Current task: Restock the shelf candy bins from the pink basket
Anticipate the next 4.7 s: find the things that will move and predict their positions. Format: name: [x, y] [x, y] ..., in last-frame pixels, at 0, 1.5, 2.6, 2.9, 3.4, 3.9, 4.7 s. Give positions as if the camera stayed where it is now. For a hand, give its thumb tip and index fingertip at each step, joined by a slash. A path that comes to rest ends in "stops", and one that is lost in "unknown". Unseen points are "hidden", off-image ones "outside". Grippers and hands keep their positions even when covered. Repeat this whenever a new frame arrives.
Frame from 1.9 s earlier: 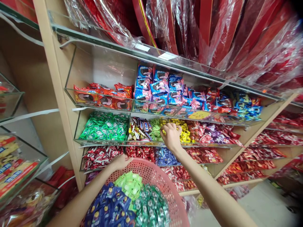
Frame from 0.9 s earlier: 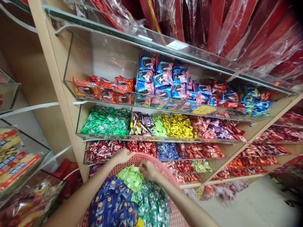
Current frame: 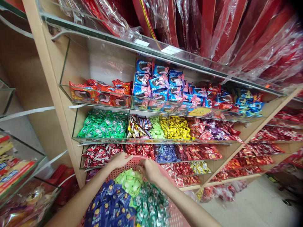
light green wrapped candy: hidden [152, 132] [132, 172] [129, 171] [128, 172] [132, 173] [133, 174]
right hand: [141, 168]/[141, 169] [156, 133]/[157, 135] [137, 172]/[136, 172] [133, 170]/[133, 172] [133, 169]/[133, 172] [137, 166]/[136, 171] [137, 166]/[136, 171]

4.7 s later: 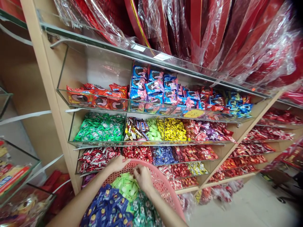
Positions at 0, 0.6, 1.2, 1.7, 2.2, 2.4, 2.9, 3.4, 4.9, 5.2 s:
light green wrapped candy: hidden hidden hidden hidden hidden [151, 127] [149, 135] [134, 169] [132, 178] [133, 178]
right hand: [135, 169]/[134, 174] [136, 170]/[134, 175] [136, 169]/[135, 173] [155, 131]/[154, 131] [153, 129]/[152, 131] [153, 128]/[153, 129] [155, 136]/[154, 138] [139, 168]/[140, 170] [132, 178]/[132, 181] [133, 169]/[137, 178]

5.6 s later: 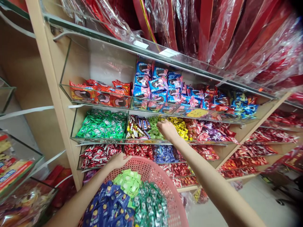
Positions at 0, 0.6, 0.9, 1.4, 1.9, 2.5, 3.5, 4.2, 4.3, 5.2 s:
light green wrapped candy: hidden hidden [157, 126] [146, 141] [134, 169] [130, 176] [130, 176] [133, 175] [135, 175] [138, 177]
right hand: [158, 127]/[158, 128] [157, 127]/[157, 129] [158, 127]/[157, 127] [151, 143]/[151, 142] [137, 170]/[140, 171] [132, 177]/[132, 178] [132, 175]/[132, 176] [136, 170]/[138, 176] [137, 169]/[138, 176] [142, 166]/[143, 174]

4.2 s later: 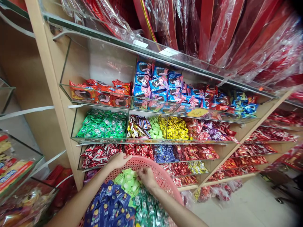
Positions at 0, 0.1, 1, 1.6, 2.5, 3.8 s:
light green wrapped candy: hidden hidden hidden hidden [157, 129] [138, 174]
right hand: [137, 170]/[138, 175] [138, 168]/[139, 176] [142, 165]/[143, 173] [161, 128]/[161, 130] [160, 125]/[160, 126] [144, 176]/[142, 173]

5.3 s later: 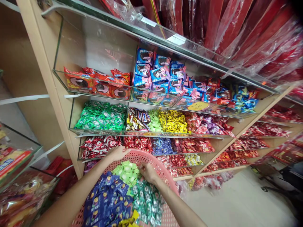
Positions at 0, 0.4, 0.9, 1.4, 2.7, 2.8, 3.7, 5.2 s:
pink plastic basket of candies: [127, 192] [128, 191] [128, 190] [127, 188] [131, 188] stops
light green wrapped candy: hidden hidden hidden hidden [153, 124] [152, 124] [147, 133] [137, 167]
right hand: [141, 171]/[138, 172] [139, 172]/[137, 171] [140, 168]/[139, 167] [142, 165]/[140, 166] [156, 127]/[155, 124] [156, 127]/[155, 124] [151, 138]/[151, 128] [141, 161]/[139, 157]

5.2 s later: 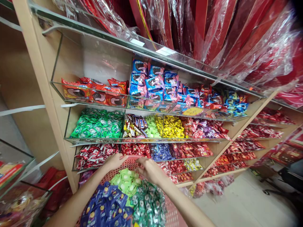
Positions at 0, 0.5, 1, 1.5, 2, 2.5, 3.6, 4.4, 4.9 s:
pink plastic basket of candies: [129, 199] [129, 198] [129, 197] [129, 198] [129, 198] [127, 202] [133, 209] [152, 197] [153, 199]
left hand: [128, 156]/[120, 163] [128, 156]/[120, 163] [127, 155]/[120, 163] [128, 155]/[120, 163] [128, 155]/[121, 163] [128, 156]/[121, 164] [135, 159]/[128, 165] [152, 154]/[144, 161] [167, 150]/[162, 153]
right hand: [139, 169]/[137, 165] [157, 128]/[153, 127] [153, 130]/[151, 128] [153, 128]/[152, 129] [159, 126]/[156, 126] [145, 174]/[141, 175] [154, 157]/[154, 154] [164, 153]/[164, 160] [163, 155]/[163, 161]

